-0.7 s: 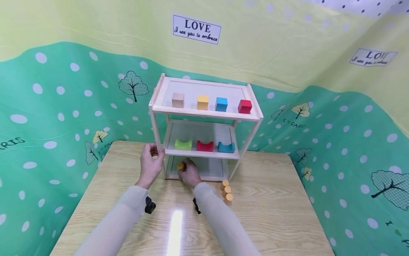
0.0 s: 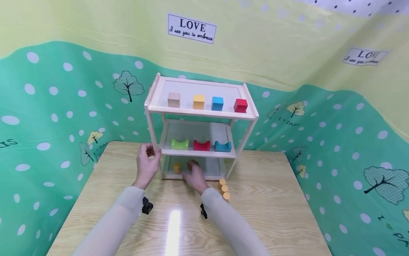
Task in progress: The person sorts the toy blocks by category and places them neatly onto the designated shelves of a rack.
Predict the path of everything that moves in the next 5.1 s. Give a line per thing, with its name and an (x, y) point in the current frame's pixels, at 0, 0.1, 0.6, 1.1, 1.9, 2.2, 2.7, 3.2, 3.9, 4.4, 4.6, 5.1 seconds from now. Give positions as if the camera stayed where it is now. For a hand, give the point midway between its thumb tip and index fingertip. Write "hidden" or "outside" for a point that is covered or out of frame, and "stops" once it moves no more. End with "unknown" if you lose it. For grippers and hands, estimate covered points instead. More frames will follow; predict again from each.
orange cylinder block: (226, 197) (226, 197) (226, 197) (226, 197) (226, 197) (226, 197) (226, 197) (226, 197) (228, 198) (225, 199) (220, 199) (210, 193)
right hand: (182, 168) (184, 169) (190, 176) (199, 181) (220, 188) (223, 190) (225, 196) (224, 198) (225, 198) (222, 200) (217, 200) (207, 195)

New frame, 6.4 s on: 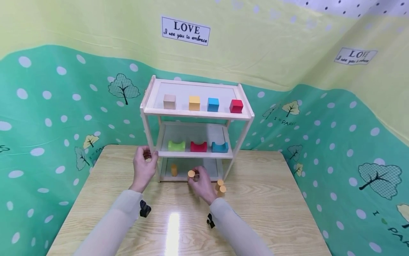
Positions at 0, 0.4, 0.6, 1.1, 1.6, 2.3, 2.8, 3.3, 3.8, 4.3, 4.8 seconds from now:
right hand: (187, 176) (183, 171) (184, 171) (183, 170) (184, 170) (188, 177) (194, 182) (199, 187) (207, 189) (217, 188) (221, 189)

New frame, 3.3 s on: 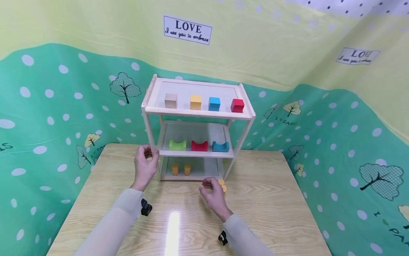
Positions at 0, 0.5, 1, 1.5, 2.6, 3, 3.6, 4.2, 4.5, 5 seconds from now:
orange cylinder block: (224, 188) (224, 188) (224, 188) (224, 188) (223, 190) (223, 190) (223, 191) (223, 191) (221, 191) (216, 189)
right hand: (199, 186) (207, 188) (218, 187) (221, 188) (220, 191) (220, 191) (220, 192) (219, 192) (218, 192) (212, 190)

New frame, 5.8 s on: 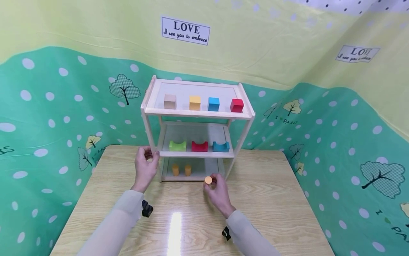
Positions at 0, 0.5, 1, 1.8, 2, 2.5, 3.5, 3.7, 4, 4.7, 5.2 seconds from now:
orange cylinder block: (208, 181) (205, 176) (202, 171) stops
right hand: (205, 183) (201, 177) (198, 173) (196, 170) (197, 169) (196, 169) (199, 174) (200, 176) (202, 180) (209, 184) (217, 184)

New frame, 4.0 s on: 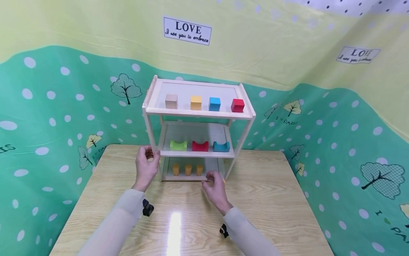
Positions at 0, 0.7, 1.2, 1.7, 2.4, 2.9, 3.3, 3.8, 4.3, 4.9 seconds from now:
right hand: (202, 180) (209, 184) (217, 184) (222, 184) (222, 184) (220, 184) (219, 184) (219, 184) (217, 184) (213, 180)

